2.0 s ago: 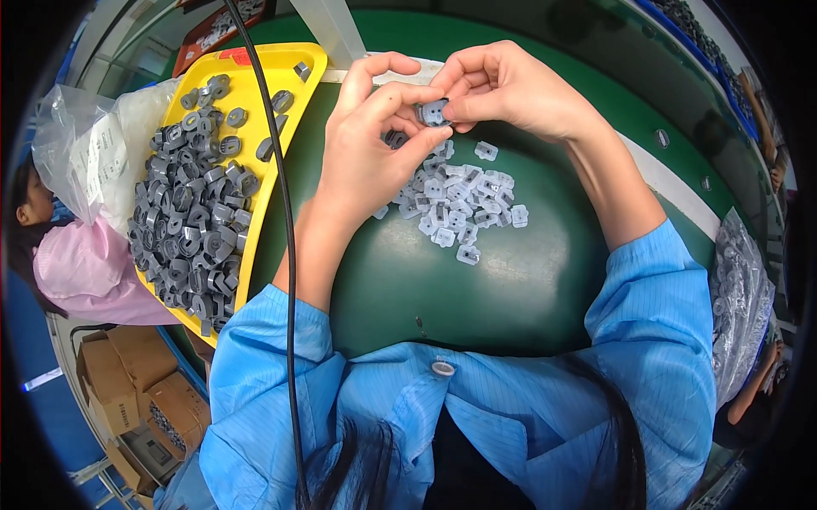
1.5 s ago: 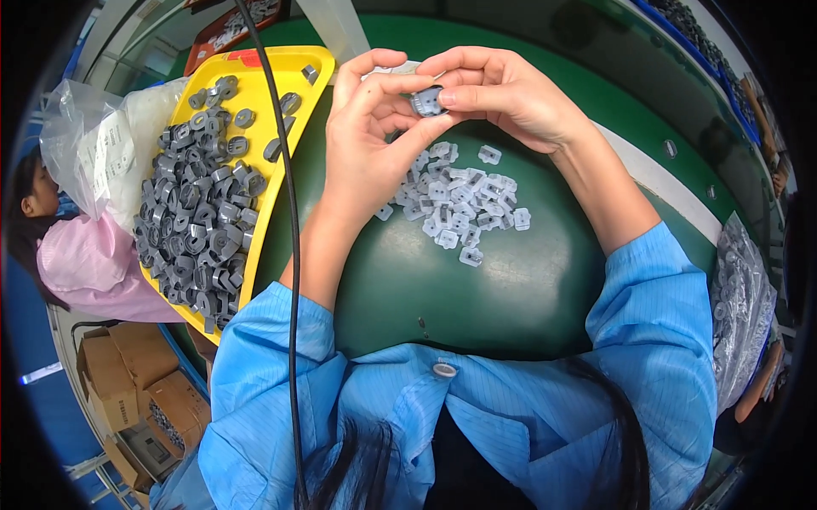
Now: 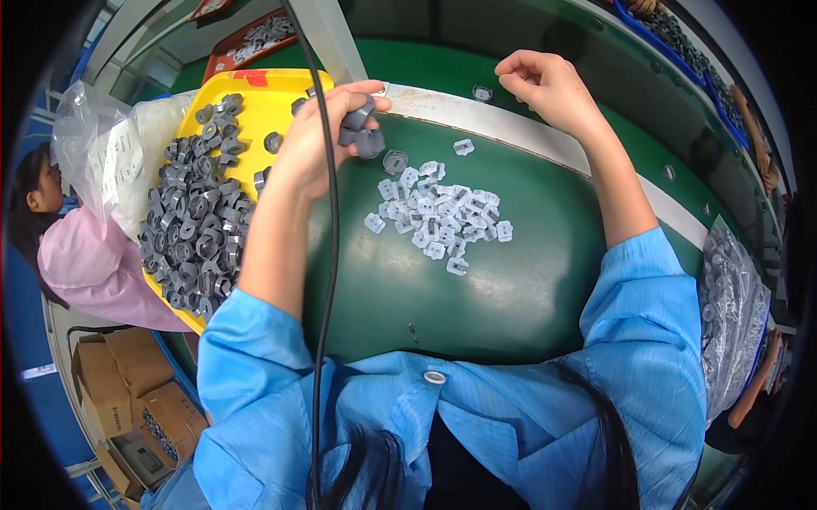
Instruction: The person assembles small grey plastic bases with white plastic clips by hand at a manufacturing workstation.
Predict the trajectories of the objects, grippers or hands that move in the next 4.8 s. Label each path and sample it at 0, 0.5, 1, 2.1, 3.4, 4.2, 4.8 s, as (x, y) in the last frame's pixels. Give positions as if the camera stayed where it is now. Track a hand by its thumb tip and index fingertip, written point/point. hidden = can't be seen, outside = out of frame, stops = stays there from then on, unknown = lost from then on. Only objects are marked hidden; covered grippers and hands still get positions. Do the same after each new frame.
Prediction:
grey plastic base with white clip: (483, 93) (480, 96) (495, 61) (629, 121) stops
grey plastic base: (368, 143) (395, 127) (400, 129) (417, 113) (435, 145) (506, 108) (561, 84)
white plastic clip: (463, 147) (463, 147) (463, 147) (423, 115) (435, 145) hidden hidden
left hand: (361, 90)/(375, 85) (395, 133)/(395, 91) (417, 146)/(419, 93) (424, 135)/(411, 111) (438, 162)/(444, 123) (382, 128)/(381, 97) (440, 140)/(430, 106)
right hand: (506, 83)/(503, 79) (492, 98)/(474, 88) (489, 69)/(491, 56) (431, 106)/(427, 114) (442, 149)/(441, 138) (475, 106)/(490, 99) (423, 115)/(429, 115)

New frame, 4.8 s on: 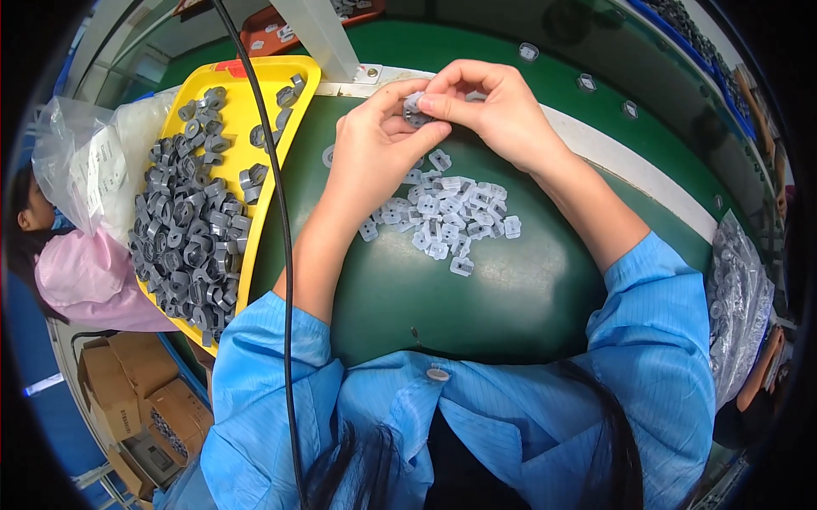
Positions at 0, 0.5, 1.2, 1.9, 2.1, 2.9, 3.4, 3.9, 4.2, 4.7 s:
grey plastic base: (416, 112) (418, 105) (437, 137) (479, 119) (504, 64) (538, 62) stops
grey plastic base: hidden hidden hidden hidden hidden (438, 105) (438, 105) (438, 103) (422, 111) (416, 103)
left hand: (441, 128)/(429, 90) (434, 112)/(416, 85) (447, 155)/(449, 114) (458, 144)/(458, 93) (389, 140)/(377, 94) (428, 130)/(416, 106) (417, 142)/(400, 118) (422, 120)/(411, 106) (430, 125)/(415, 97) (427, 116)/(407, 92)
right hand: (421, 102)/(428, 100) (426, 110)/(435, 100) (450, 132)/(447, 126) (471, 116)/(457, 99) (497, 67)/(506, 58) (460, 140)/(454, 123) (467, 83)/(467, 82) (449, 90)/(455, 91) (441, 109)/(445, 110) (432, 92)/(436, 95)

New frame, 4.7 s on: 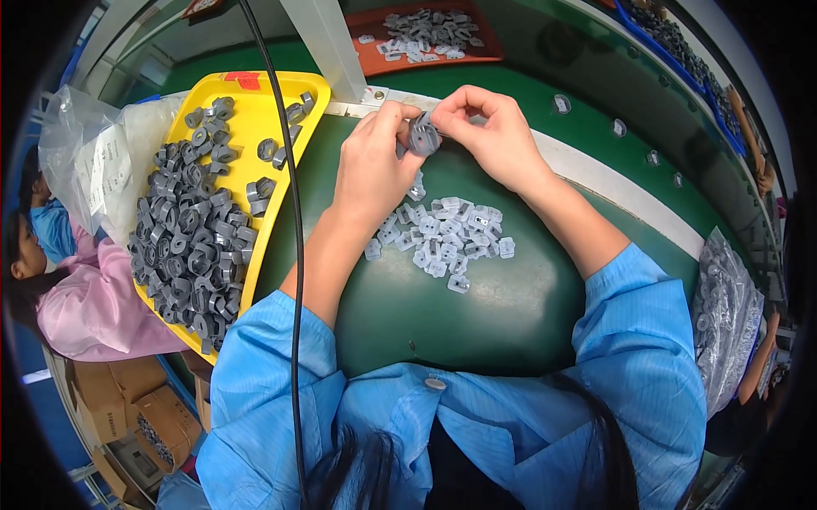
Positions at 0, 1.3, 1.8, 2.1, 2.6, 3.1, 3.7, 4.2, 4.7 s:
grey plastic base: (423, 129) (444, 152) (491, 104) (515, 107) (556, 113) stops
grey plastic base: hidden (415, 154) (378, 113) (386, 113) (394, 116) (426, 146) (430, 132) (436, 127) (433, 125)
grey plastic base: hidden hidden (377, 149) (383, 138) (371, 138) (405, 156) hidden hidden hidden
white plastic clip: hidden hidden (413, 175) (413, 175) (421, 153) (430, 131) (433, 124) stops
left hand: (429, 140)/(412, 116) (444, 159)/(441, 122) (364, 92)/(405, 91) (380, 100)/(403, 98) (412, 132)/(396, 95) (450, 160)/(425, 108) (440, 148)/(416, 121) (442, 144)/(425, 110) (445, 144)/(424, 112)
right hand: (436, 118)/(439, 120) (447, 142)/(442, 135) (493, 102)/(494, 93) (530, 99)/(536, 88) (430, 186)/(425, 172) (438, 115)/(438, 121) (440, 111)/(447, 113) (442, 113)/(445, 113) (437, 120)/(445, 114)

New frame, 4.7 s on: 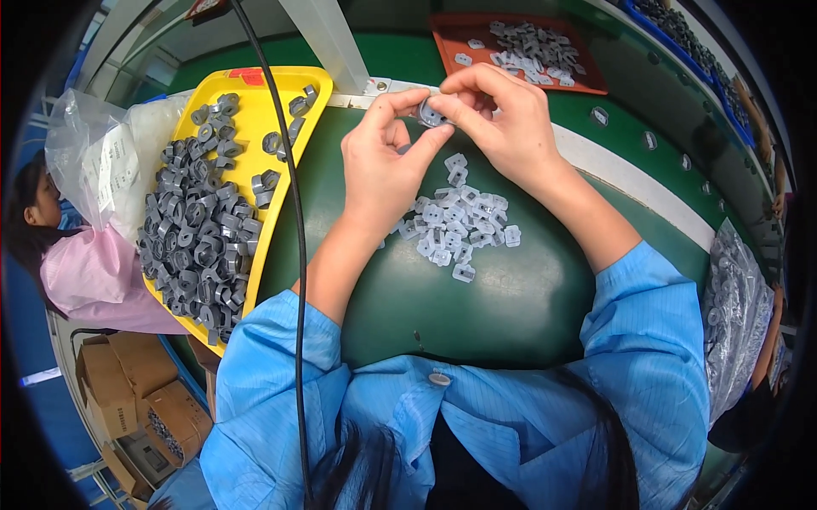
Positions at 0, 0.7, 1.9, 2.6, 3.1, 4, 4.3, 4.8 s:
grey plastic base: (433, 112) (449, 132) hidden (590, 109) stops
grey plastic base: hidden (403, 154) (419, 139) (426, 117) (423, 119) (441, 145) (451, 142) (518, 71)
white plastic clip: (433, 112) (449, 131) hidden hidden hidden hidden hidden hidden
white plastic clip: hidden hidden (456, 161) (427, 121) (426, 117) (443, 143) (456, 140) hidden
left hand: (447, 131)/(425, 101) (447, 147)/(451, 106) (424, 166)/(430, 109) (441, 137)/(427, 123) (435, 129)/(418, 103) (443, 157)/(445, 125) (462, 154)/(454, 115) (321, 110)/(284, 100)
right hand: (437, 108)/(446, 102) (455, 118)/(450, 118) (483, 98)/(499, 93) (434, 121)/(441, 122) (432, 118)/(443, 115) (459, 141)/(448, 125) (466, 138)/(446, 118) (519, 72)/(521, 56)

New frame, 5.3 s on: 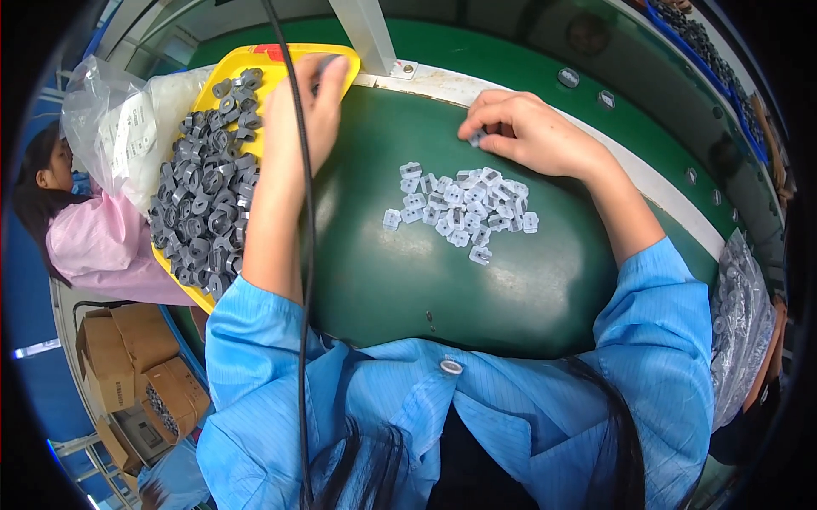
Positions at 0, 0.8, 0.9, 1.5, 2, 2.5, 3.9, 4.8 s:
grey plastic base: hidden (442, 86) (437, 86) (450, 100) (467, 114) (468, 117) (457, 113) (455, 129)
grey plastic base: hidden (425, 110) (421, 112) (433, 121) (450, 129) (442, 119) (421, 99) (429, 131)
grey plastic base: hidden (405, 111) (403, 108) hidden hidden (420, 128) hidden hidden
white plastic clip: (477, 136) (457, 84) (458, 82) (452, 99) (468, 114) hidden (457, 116) hidden
left hand: (348, 64)/(338, 67) (450, 111)/(435, 73) (453, 116)/(433, 73) (446, 117)/(442, 89) (462, 122)/(461, 96) (466, 135)/(459, 102) (453, 107)/(452, 98) (441, 84)/(457, 84)
right hand: (489, 148)/(470, 139) (475, 75)/(461, 81) (473, 80)/(464, 85) (458, 102)/(469, 97) (468, 102)/(462, 100) (472, 121)/(467, 110) (469, 112)/(457, 97) (458, 135)/(466, 113)

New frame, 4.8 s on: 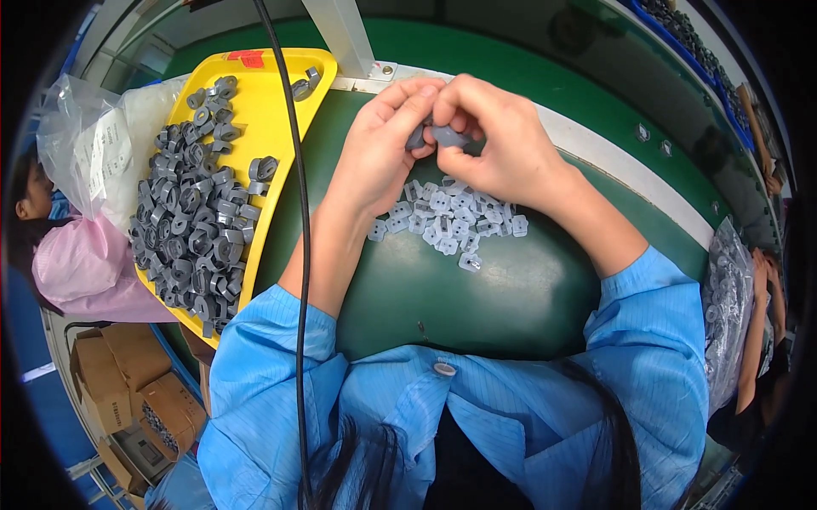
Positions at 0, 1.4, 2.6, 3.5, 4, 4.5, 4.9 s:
grey plastic base: (447, 136) (572, 78) stops
grey plastic base: (416, 135) (366, 83) (380, 79) (388, 96) (420, 92) (486, 57) (509, 64)
grey plastic base: hidden (364, 122) hidden hidden (398, 119) (390, 95) (394, 93)
left hand: (429, 85)/(444, 84) (366, 71)/(381, 69) (405, 103)/(375, 83) (427, 110)/(405, 80) (451, 120)/(436, 79) (389, 91)/(395, 79) (411, 103)/(400, 77)
right hand: (447, 139)/(456, 116) (454, 92)/(453, 94) (401, 83)/(407, 82) (411, 90)/(409, 91) (439, 95)/(423, 85) (486, 84)/(496, 75) (480, 144)/(480, 128)

